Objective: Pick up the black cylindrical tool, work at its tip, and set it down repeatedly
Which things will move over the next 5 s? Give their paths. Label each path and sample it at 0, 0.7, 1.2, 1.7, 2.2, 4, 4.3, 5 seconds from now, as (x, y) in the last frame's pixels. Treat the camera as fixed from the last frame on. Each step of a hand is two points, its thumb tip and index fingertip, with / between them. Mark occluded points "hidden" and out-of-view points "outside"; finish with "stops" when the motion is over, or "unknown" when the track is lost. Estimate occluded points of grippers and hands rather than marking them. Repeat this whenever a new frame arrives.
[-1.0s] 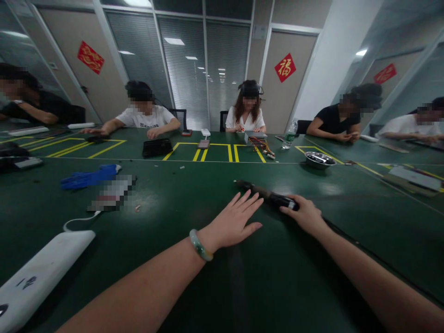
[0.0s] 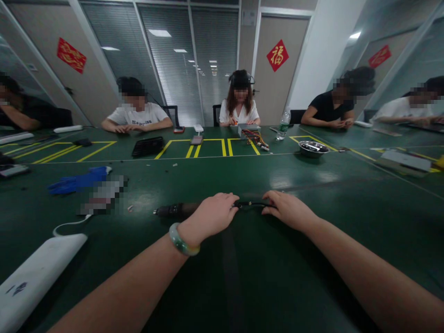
black cylindrical corded electric screwdriver: (198, 209) (200, 209) (200, 209) (200, 210) (200, 209) (357, 194) stops
right hand: (265, 211)/(265, 203) (264, 205)/(262, 206) (252, 209)/(252, 208) (251, 209)/(250, 208) (249, 205)/(247, 205) unknown

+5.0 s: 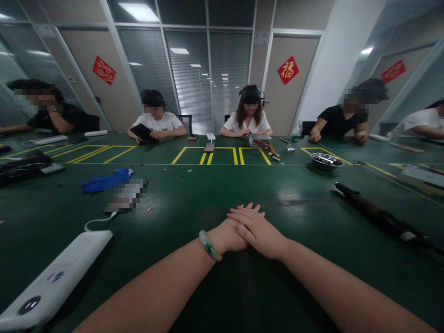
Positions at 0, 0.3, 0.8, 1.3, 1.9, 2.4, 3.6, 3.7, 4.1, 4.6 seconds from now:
black cylindrical corded electric screwdriver: (375, 211) (375, 211) (372, 208) (322, 196) (244, 209) (241, 210) (231, 213) (230, 214) (227, 214) (226, 215)
right hand: (238, 228)/(229, 216) (276, 204)/(279, 188) (369, 213)/(394, 216) (333, 203)/(341, 201) (262, 216)/(259, 199) (299, 229)/(301, 230) (280, 219)/(277, 221) (279, 219)/(276, 220) (275, 218)/(271, 218) (272, 220)/(269, 221)

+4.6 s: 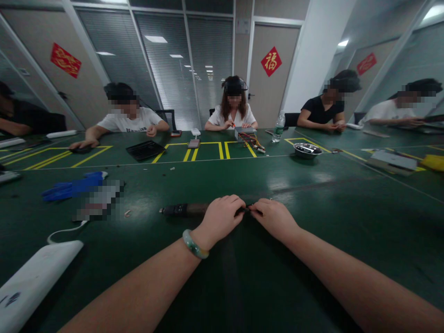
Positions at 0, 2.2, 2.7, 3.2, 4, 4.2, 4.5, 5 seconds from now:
black cylindrical corded electric screwdriver: (205, 210) (326, 193) (326, 193) (326, 193) (332, 190) (330, 189) (316, 186) (199, 210)
left hand: (243, 213)/(244, 210) (246, 219)/(244, 193) unknown

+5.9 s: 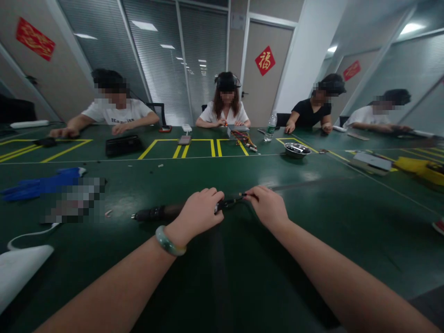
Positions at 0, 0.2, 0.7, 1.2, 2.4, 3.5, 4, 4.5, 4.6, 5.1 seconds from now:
black cylindrical corded electric screwdriver: (182, 210) (187, 209) (190, 208) (190, 208) (184, 209) (178, 209) (271, 195) (326, 187) stops
left hand: (222, 210)/(223, 203) (228, 209)/(227, 203) (228, 207)/(228, 206) (228, 208)/(227, 206) (227, 207)/(227, 207) (229, 208)/(231, 191) (233, 214)/(234, 195) (233, 217)/(233, 197) (233, 218)/(233, 197) (230, 227)/(240, 205)
right hand: (248, 196)/(247, 196) (241, 204)/(240, 204) (240, 206)/(239, 207) (238, 206)/(238, 207) (235, 204)/(234, 206) (234, 198)/(231, 197) unknown

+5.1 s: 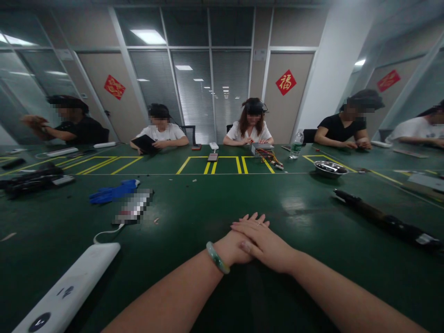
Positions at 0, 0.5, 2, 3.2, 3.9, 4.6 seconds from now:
black cylindrical corded electric screwdriver: (379, 216) (379, 216) (379, 216) (351, 205) (250, 222) (235, 225)
left hand: (263, 248)/(273, 226) (265, 248)/(271, 225) (265, 248)/(274, 226) (271, 243)/(273, 223) (266, 231)/(273, 207) (243, 228)/(250, 220)

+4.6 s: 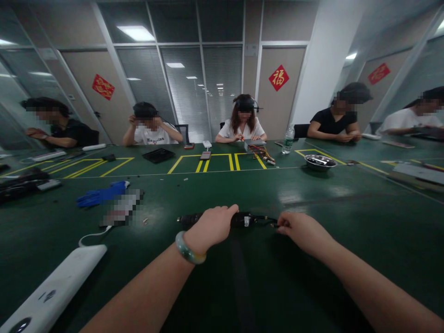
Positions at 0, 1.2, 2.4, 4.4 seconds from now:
black cylindrical corded electric screwdriver: (218, 220) (213, 218) (203, 223) (350, 214)
left hand: (230, 223)/(238, 215) (247, 223)/(246, 221) (245, 222)/(246, 221) (255, 233)/(256, 214)
right hand: (281, 229)/(280, 228) (259, 220)/(255, 221) (253, 219)/(253, 224) (242, 227)/(236, 206)

